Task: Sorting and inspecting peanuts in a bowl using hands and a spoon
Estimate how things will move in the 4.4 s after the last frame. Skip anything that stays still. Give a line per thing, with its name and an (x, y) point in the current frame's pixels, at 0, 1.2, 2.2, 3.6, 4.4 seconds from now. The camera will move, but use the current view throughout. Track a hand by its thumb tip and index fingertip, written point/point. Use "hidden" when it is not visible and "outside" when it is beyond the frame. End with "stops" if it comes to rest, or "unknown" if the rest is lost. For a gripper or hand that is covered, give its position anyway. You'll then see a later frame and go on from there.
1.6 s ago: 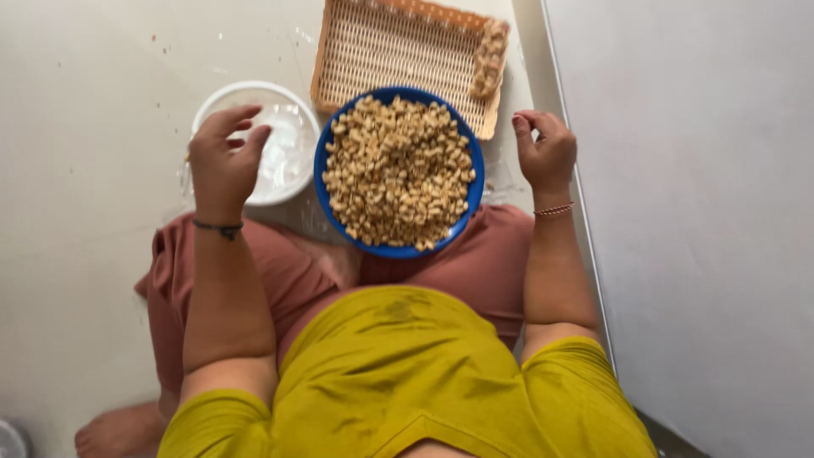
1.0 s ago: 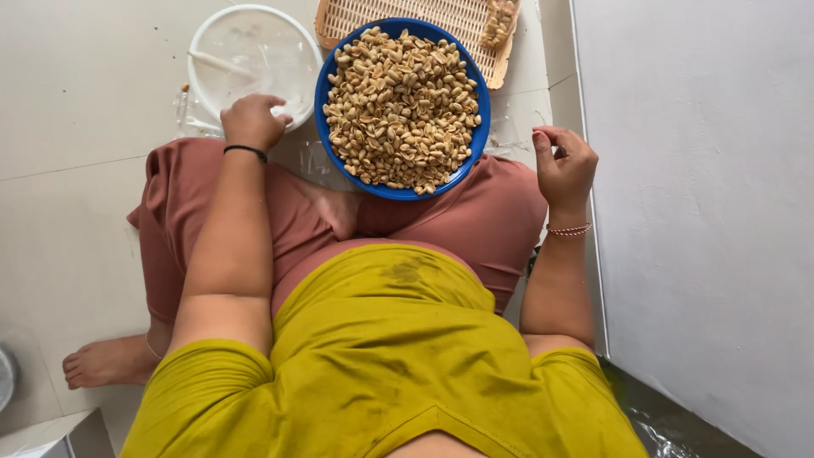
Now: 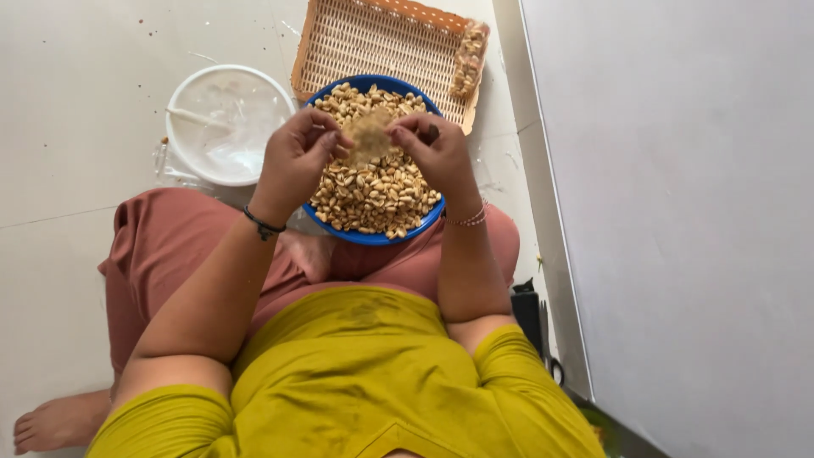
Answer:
metal spoon: (431, 132) hidden hidden (461, 119) (424, 138)
small clear plastic bag: (366, 135) (376, 151) (382, 162) (355, 157) (357, 147)
left hand: (338, 135)/(339, 131) (369, 149)/(367, 156) (388, 175)/(397, 115) (377, 153)/(356, 141) (383, 148)/(361, 140)
right hand: (391, 131)/(388, 131) (385, 142)/(386, 135) (384, 149)/(376, 153) (502, 112)/(453, 100) (449, 97)/(420, 132)

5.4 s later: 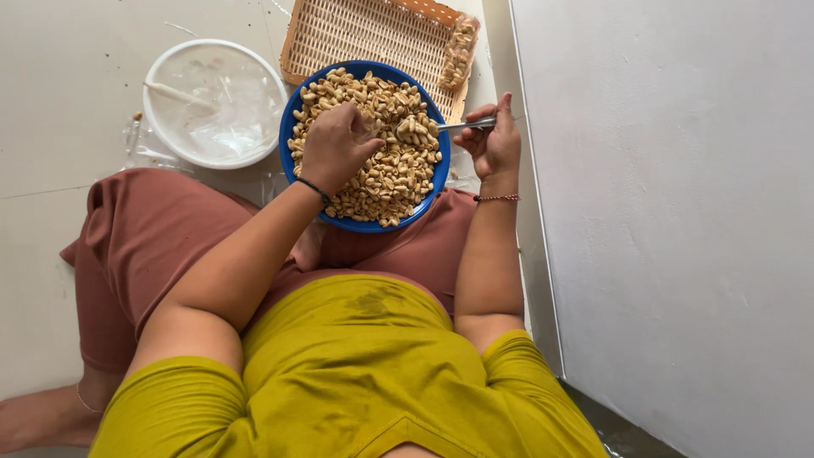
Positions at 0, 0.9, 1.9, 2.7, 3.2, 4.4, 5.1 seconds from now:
metal spoon: (452, 126) (401, 132) (429, 152) (424, 135) (430, 125) (461, 132) (419, 166)
small clear plastic bag: (366, 127) (382, 147) (361, 141) (370, 145) (366, 139) (368, 140) (374, 169)
left hand: (383, 145)/(359, 130) (404, 158)/(387, 143) (384, 155)/(357, 140) (390, 158)/(358, 147) (379, 154)/(358, 144) (381, 153)/(362, 136) (376, 185)/(403, 92)
right hand: (512, 95)/(472, 117) (387, 113)/(395, 135) (459, 126)/(432, 143) (462, 100)/(433, 128) (462, 91)/(436, 119) (514, 113)/(475, 128) (382, 178)/(381, 137)

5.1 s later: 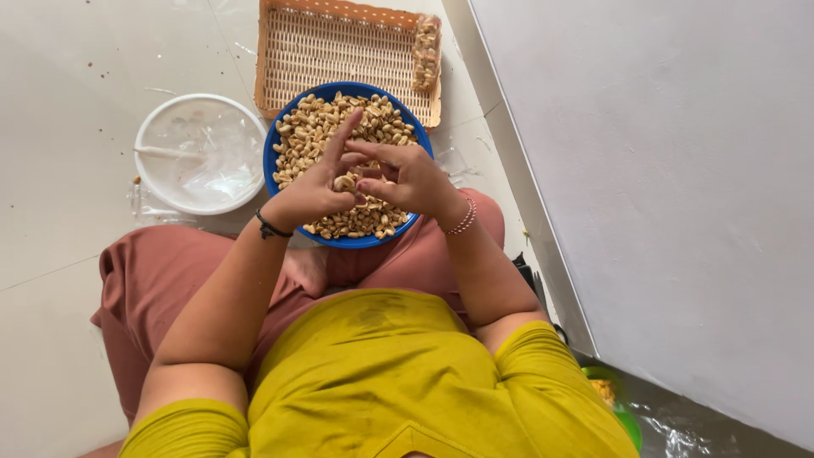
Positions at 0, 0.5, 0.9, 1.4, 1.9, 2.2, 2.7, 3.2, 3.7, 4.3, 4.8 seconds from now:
metal spoon: (389, 170) (409, 161) (421, 155) (414, 153) hidden hidden hidden hidden hidden hidden hidden
small clear plastic bag: (347, 182) (381, 167) (383, 171) (382, 176) (378, 176) (378, 177) (382, 166) (383, 165) (388, 172) (427, 105) (432, 82)
left hand: (354, 196)/(360, 101) (384, 170)/(383, 159) (386, 172)/(383, 165) (382, 172)/(381, 169) (375, 167)/(375, 165) (375, 168)/(376, 171) (387, 178)/(375, 149) (380, 171)/(375, 148) (391, 186)/(390, 160) (356, 156)/(350, 127) (322, 138)/(322, 123)
right hand: (355, 189)/(345, 150) (390, 159)/(394, 158) (389, 175)/(390, 168) (387, 178)/(384, 170) (385, 173)/(384, 170) (383, 166)/(386, 169) (389, 180)/(387, 166) (380, 182)/(385, 166) (393, 177)/(392, 153) (443, 100)/(442, 97) (439, 78)/(438, 78)

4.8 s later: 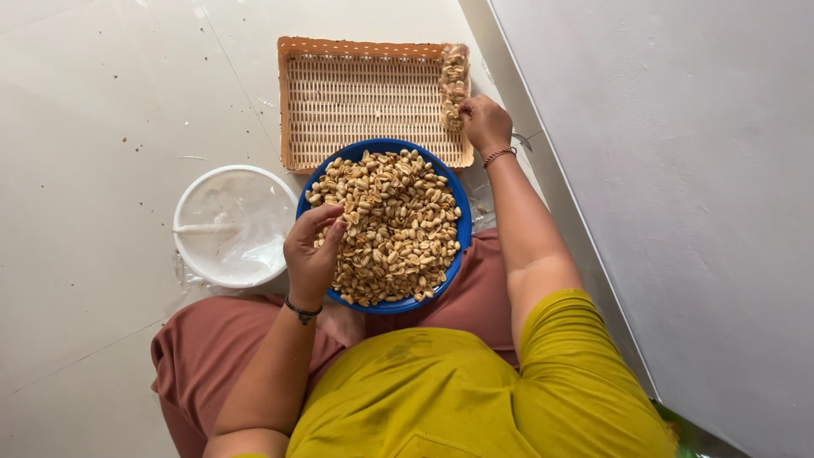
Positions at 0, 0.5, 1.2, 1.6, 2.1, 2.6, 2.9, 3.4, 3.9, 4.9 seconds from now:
metal spoon: hidden hidden hidden (529, 204) (527, 235) (458, 218) (418, 208) hidden hidden hidden
small clear plastic bag: hidden hidden hidden hidden (234, 221) (330, 235) (366, 229) (380, 230) (360, 236) (367, 242)
left hand: (342, 222)/(340, 207) (342, 220)/(341, 207) (270, 211)/(258, 198) (269, 228)/(247, 213) (232, 224)/(225, 220) (313, 235)/(293, 212) (352, 229)/(333, 202) (391, 231)/(377, 218) (349, 234)/(353, 232) (366, 244)/(368, 225)
right hand: (461, 113)/(460, 113) (462, 113)/(462, 107) (476, 108)/(471, 108) (565, 158)/(512, 155) (549, 196)/(500, 191) (374, 227)/(365, 216) (382, 216)/(382, 215) (375, 215)/(377, 226) (367, 223)/(371, 229) (374, 238)/(368, 238)

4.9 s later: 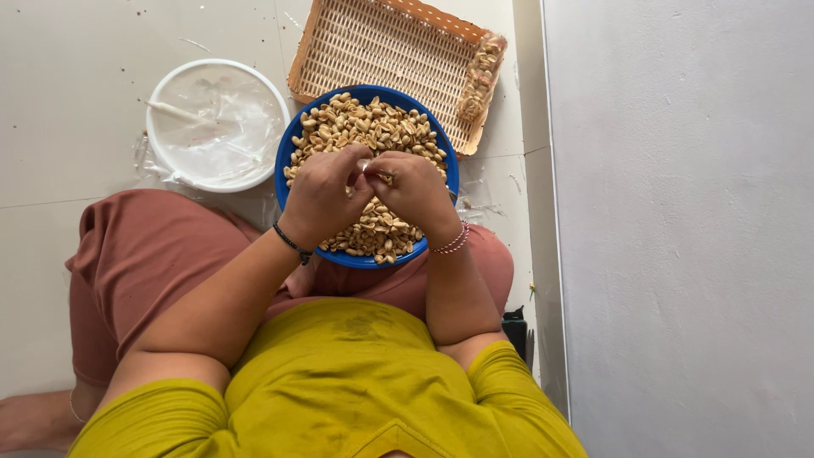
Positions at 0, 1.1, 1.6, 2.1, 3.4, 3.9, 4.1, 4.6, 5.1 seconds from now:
metal spoon: hidden (444, 188) (448, 192) (452, 193) (453, 170) (468, 150) (449, 159) (443, 165) (440, 182)
small clear plastic bag: (361, 176) (354, 183) (349, 184) (350, 186) (351, 185) (351, 184) (352, 185) (338, 186) (341, 177)
left hand: (359, 178)/(369, 156) (365, 184)/(366, 163) (362, 180)/(362, 166) (360, 182)/(361, 164) (369, 180)/(356, 175) (371, 179)/(356, 176) (372, 180)/(357, 177) (362, 182)/(346, 178) (366, 175)/(346, 173)
right hand: (368, 176)/(363, 173) (362, 182)/(356, 179) (355, 181)/(348, 176) (357, 185)/(352, 177) (468, 147)/(423, 132) (502, 115)/(470, 141) (467, 118)/(447, 150) (452, 135)/(435, 161) (456, 167)/(433, 174)

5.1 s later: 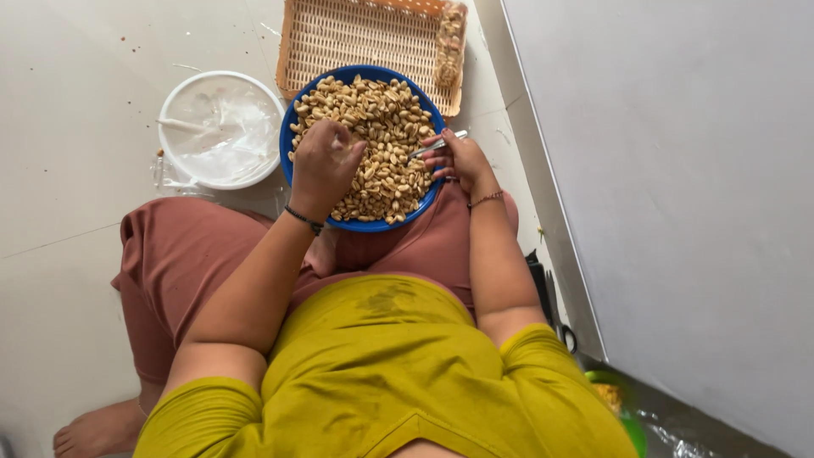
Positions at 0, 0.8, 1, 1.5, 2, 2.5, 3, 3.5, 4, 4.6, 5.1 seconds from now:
metal spoon: (432, 146) (441, 128) (434, 118) (387, 121) (373, 127) (428, 140) (440, 130) (421, 120) (427, 119) (413, 146) (392, 157)
small clear plastic bag: (341, 146) (353, 136) (361, 137) (369, 135) (367, 137) (362, 141) (363, 140) (373, 138) (371, 136) (355, 138) (357, 169)
left hand: (363, 141)/(345, 142) (363, 144)/(347, 136) (368, 142)/(356, 136) (383, 139)/(365, 138) (374, 143)/(363, 135) (373, 147)/(357, 136) (373, 149)/(357, 137) (383, 149)/(364, 142) (383, 148)/(364, 138) (376, 155)/(372, 126) (371, 191)/(367, 97)
right hand: (443, 128)/(424, 141) (477, 107)/(449, 117) (473, 91)/(443, 106) (390, 100)/(379, 125) (376, 109)/(381, 131) (441, 118)/(425, 135) (474, 110)/(447, 121) (444, 97)/(422, 114) (458, 96)/(431, 111) (430, 133)/(414, 133) (365, 164)/(358, 148)

